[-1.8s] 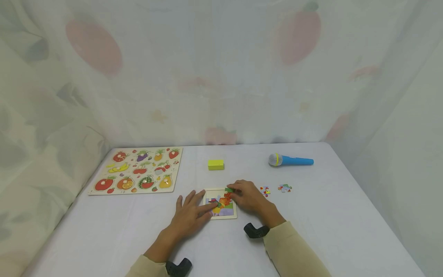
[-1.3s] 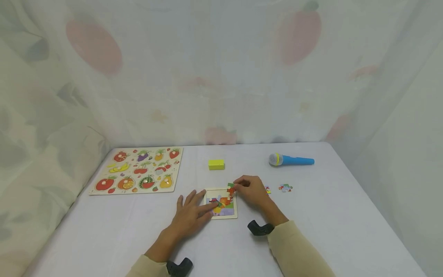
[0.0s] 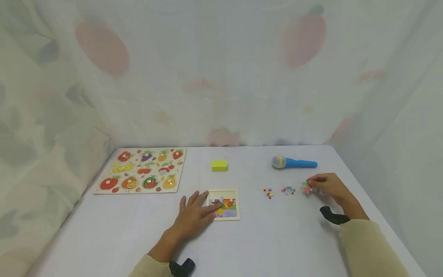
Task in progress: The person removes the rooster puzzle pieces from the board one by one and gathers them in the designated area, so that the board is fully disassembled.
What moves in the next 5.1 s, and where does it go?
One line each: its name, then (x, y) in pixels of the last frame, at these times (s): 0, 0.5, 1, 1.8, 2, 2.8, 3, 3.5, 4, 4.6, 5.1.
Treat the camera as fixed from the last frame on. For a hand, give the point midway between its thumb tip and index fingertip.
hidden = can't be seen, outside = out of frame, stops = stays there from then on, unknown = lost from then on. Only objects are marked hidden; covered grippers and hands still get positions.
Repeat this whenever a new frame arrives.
right hand: (303, 182) (303, 186) (303, 175) (256, 175) (242, 177) (213, 193) (211, 196) (210, 202) stops

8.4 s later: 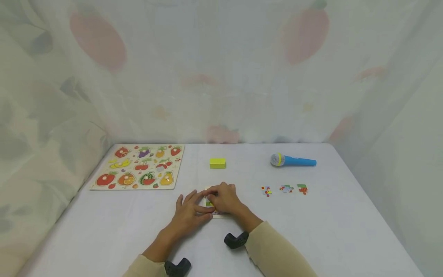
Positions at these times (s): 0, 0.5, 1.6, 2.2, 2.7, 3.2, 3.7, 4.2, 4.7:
purple, green and yellow puzzle piece: (210, 202) (210, 202) (212, 200) (212, 199) (215, 192) (240, 189) (261, 197) (270, 206) (271, 208)
right hand: (201, 196) (201, 196) (207, 198) (205, 196) (210, 187) (236, 184) (258, 193) (267, 202) (268, 206)

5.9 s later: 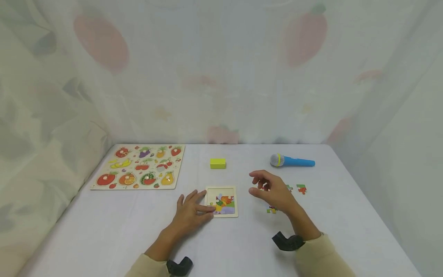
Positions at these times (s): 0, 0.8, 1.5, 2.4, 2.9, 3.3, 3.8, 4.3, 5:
right hand: (244, 184) (214, 193) (213, 198) (212, 202) (214, 198) (214, 198) (214, 198) (211, 202) (215, 199)

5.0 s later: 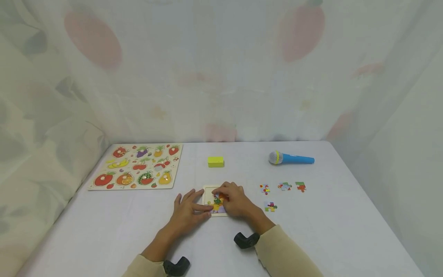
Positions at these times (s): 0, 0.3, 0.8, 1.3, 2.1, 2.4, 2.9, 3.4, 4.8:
green, yellow and red puzzle piece: (218, 200) (218, 200) (218, 200) (222, 195) (261, 189) (279, 193) (289, 202) (287, 206) (286, 207)
right hand: (213, 198) (213, 198) (212, 195) (214, 191) (258, 185) (275, 188) (283, 197) (281, 201) (226, 183)

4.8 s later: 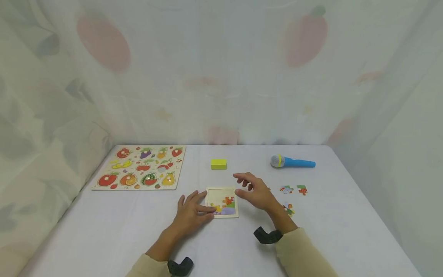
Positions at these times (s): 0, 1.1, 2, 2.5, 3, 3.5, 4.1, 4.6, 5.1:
orange puzzle piece: (228, 201) (228, 201) (229, 200) (229, 199) (229, 199) (230, 195) (242, 190) (278, 193) (304, 199)
right hand: (229, 184) (219, 202) (221, 201) (220, 200) (220, 200) (222, 194) (236, 190) (272, 194) (300, 200)

